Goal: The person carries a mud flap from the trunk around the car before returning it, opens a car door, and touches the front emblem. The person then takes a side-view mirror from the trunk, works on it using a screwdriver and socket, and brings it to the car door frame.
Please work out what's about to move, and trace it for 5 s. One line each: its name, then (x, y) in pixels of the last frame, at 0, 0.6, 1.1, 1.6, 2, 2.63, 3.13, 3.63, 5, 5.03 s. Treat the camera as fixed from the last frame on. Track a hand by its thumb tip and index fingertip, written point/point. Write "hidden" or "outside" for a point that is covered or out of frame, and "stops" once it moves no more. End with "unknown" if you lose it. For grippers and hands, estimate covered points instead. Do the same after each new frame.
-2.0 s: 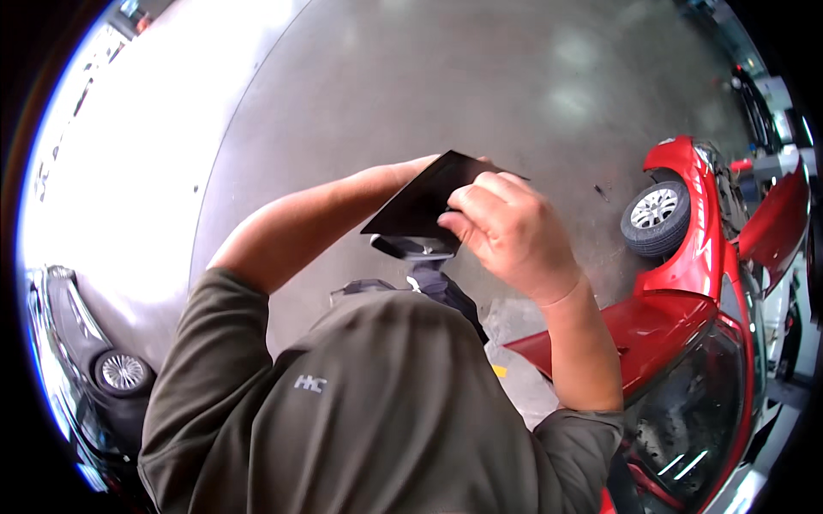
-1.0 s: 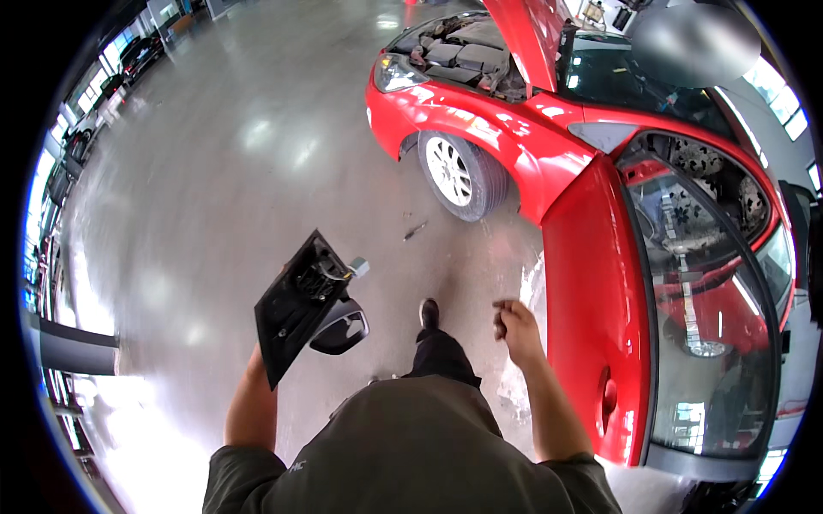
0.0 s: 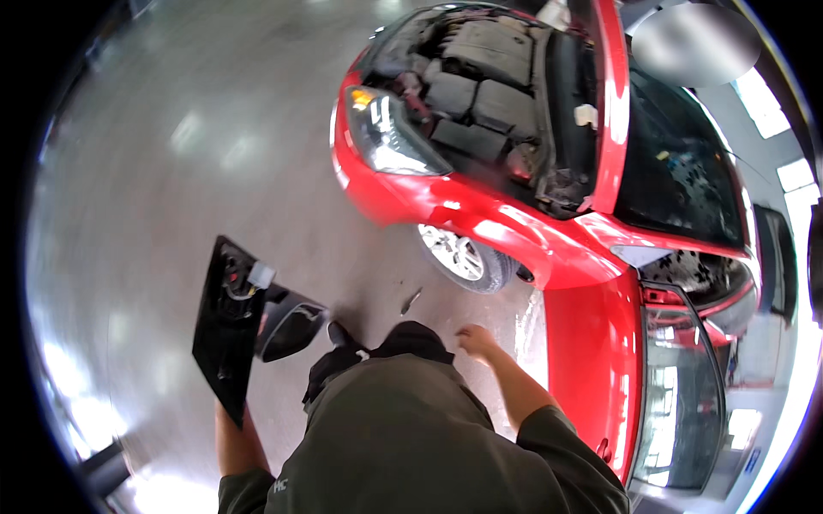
right hand: (460, 340)/(457, 336) (373, 218)/(370, 217) (375, 200)/(376, 205) (333, 165)/(332, 171) (323, 101)/(321, 105) (309, 106)/(305, 108) (372, 33)/(373, 37) (355, 52)/(354, 57) (372, 52)/(373, 56) (372, 54)/(374, 59)

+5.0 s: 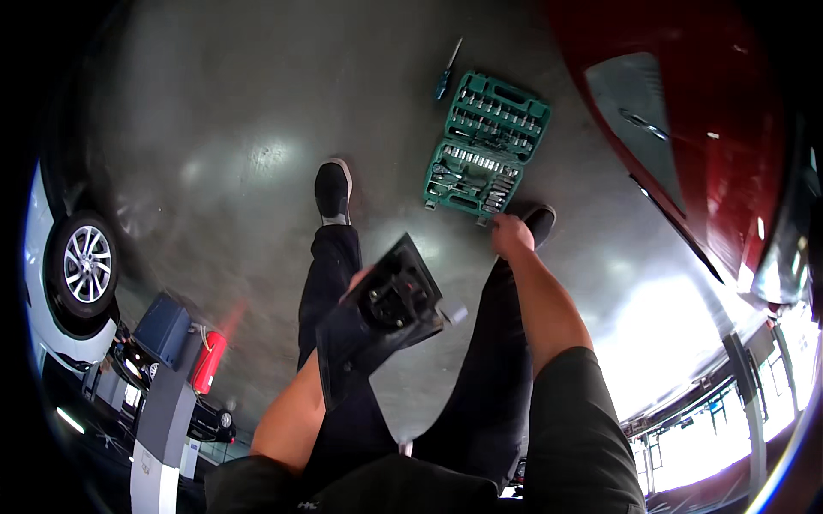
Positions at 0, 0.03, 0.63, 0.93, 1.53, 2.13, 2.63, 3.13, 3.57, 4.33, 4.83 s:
side-view mirror: hidden hidden (382, 327) (387, 328) (374, 324) (380, 295) (543, 354) (594, 436) (626, 513) (665, 499) (569, 463)
teal-handled screwdriver: (446, 73) (446, 73) (446, 73) (446, 73) (460, 85) (509, 213) (645, 479) (620, 497) outside outside (562, 510)
silver metal socket: hidden hidden (509, 204) (513, 197) hidden hidden hidden (576, 483) outside hidden hidden
right hand: (498, 232)/(496, 222) (498, 228)/(496, 216) (501, 217)/(500, 210) (504, 214)/(506, 210) (445, 108)/(471, 110) (502, 250)/(508, 245) (590, 470)/(597, 435) (604, 473)/(605, 460) outside outside (559, 502)/(562, 498)

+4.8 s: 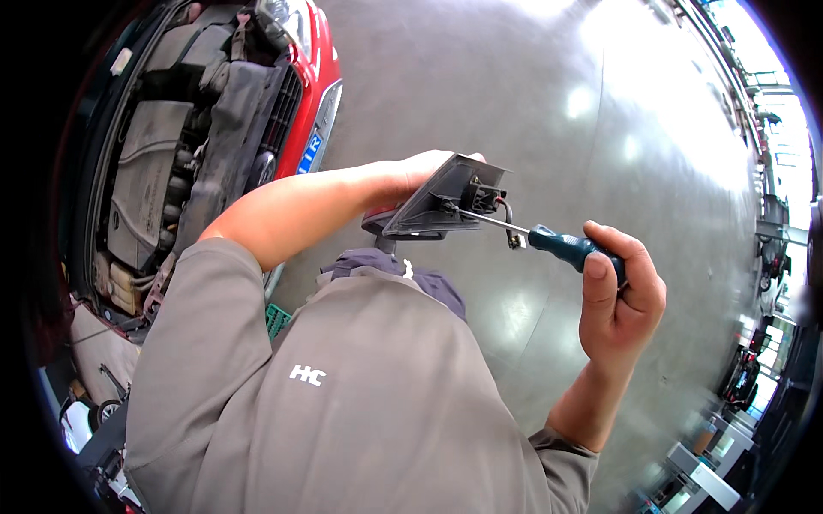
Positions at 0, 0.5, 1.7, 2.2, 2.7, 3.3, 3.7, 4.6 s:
side-view mirror: (437, 203) (607, 226) (502, 85) (404, 7) (344, 5) (325, 44) (339, 63) (381, 98)
teal-handled screwdriver: (534, 235) (766, 258) (590, 6) outside outside (320, 27) (294, 66) (346, 115)
left hand: (483, 189)/(482, 191) (631, 207)/(628, 210) (527, 73)/(528, 82) outside outside (321, 37)/(309, 50) (328, 65)/(325, 79) (377, 108)/(380, 114)
right hand: (589, 252)/(596, 232) (710, 264)/(715, 245) (607, 51)/(604, 48) outside outside (336, 29)/(341, 32) (313, 76)/(323, 79) (354, 138)/(355, 137)

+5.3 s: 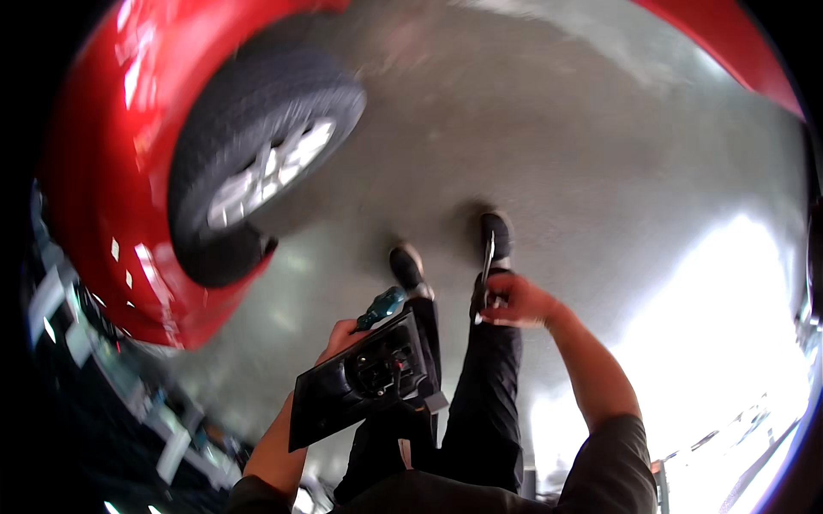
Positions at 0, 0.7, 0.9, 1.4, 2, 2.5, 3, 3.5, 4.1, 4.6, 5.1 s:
teal-handled screwdriver: (382, 307) hidden hidden hidden hidden hidden hidden hidden outside outside outside
black-handled socket driver: (486, 272) hidden hidden hidden hidden hidden hidden hidden outside outside outside

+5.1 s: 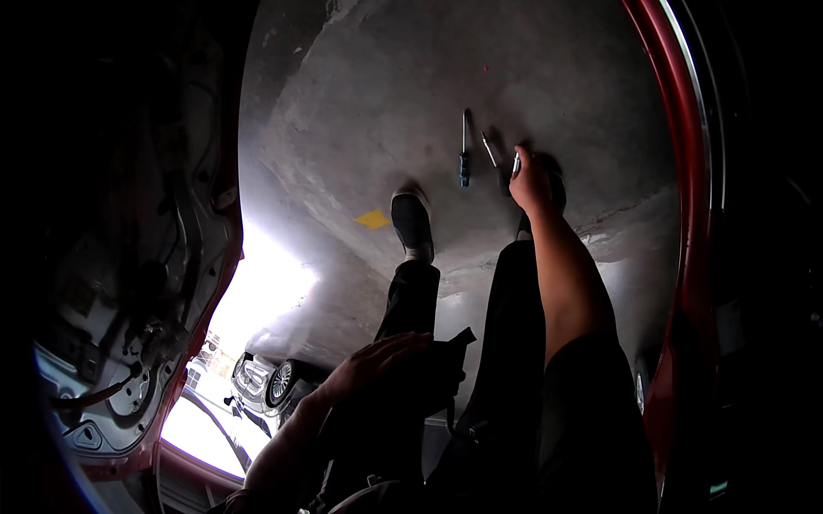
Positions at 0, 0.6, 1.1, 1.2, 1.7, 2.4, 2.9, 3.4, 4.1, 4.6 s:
side-view mirror: (405, 385) (390, 371) (380, 372) (379, 372) (378, 373) (378, 378) (386, 371) (396, 383) (418, 380) (425, 379)
black-handled socket driver: (495, 162) (493, 145) (489, 163) (487, 164) (485, 190) (485, 184) (500, 169) (518, 166) (546, 161) (546, 161)
silver metal socket: (517, 163) hidden hidden hidden hidden (497, 154) (501, 159) (543, 128) (564, 120) (565, 130)
left hand: (405, 369)/(426, 342) (394, 361)/(411, 333) unknown
right hand: (516, 169)/(518, 150) (490, 145)/(501, 143) (478, 142)/(476, 148) (477, 141)/(475, 148) (475, 151)/(477, 159) (478, 167)/(479, 175) (499, 159)/(507, 153) (541, 124)/(554, 129) (571, 119)/(570, 123) (568, 112)/(561, 113)

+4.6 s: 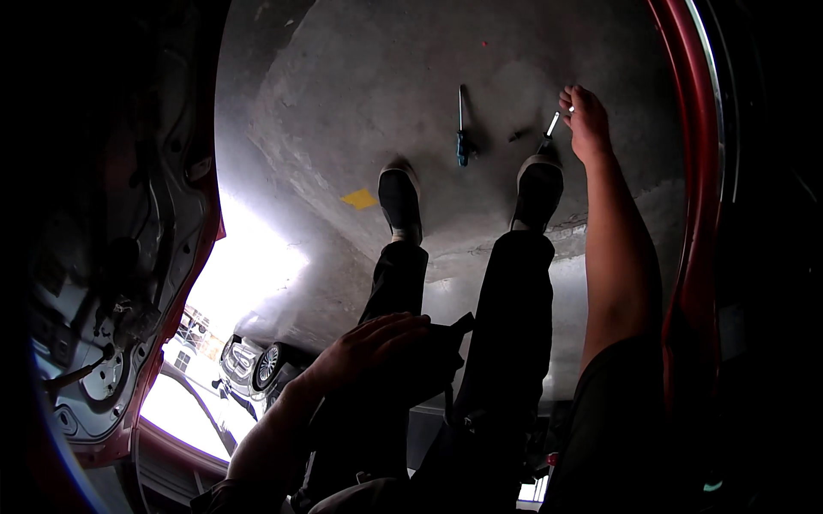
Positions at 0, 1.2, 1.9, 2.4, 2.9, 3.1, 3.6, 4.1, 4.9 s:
side-view mirror: (401, 370) (403, 365) outside outside hidden hidden hidden hidden hidden
left hand: (400, 358)/(425, 329) (406, 352)/(432, 320) outside/(477, 509) outside unknown

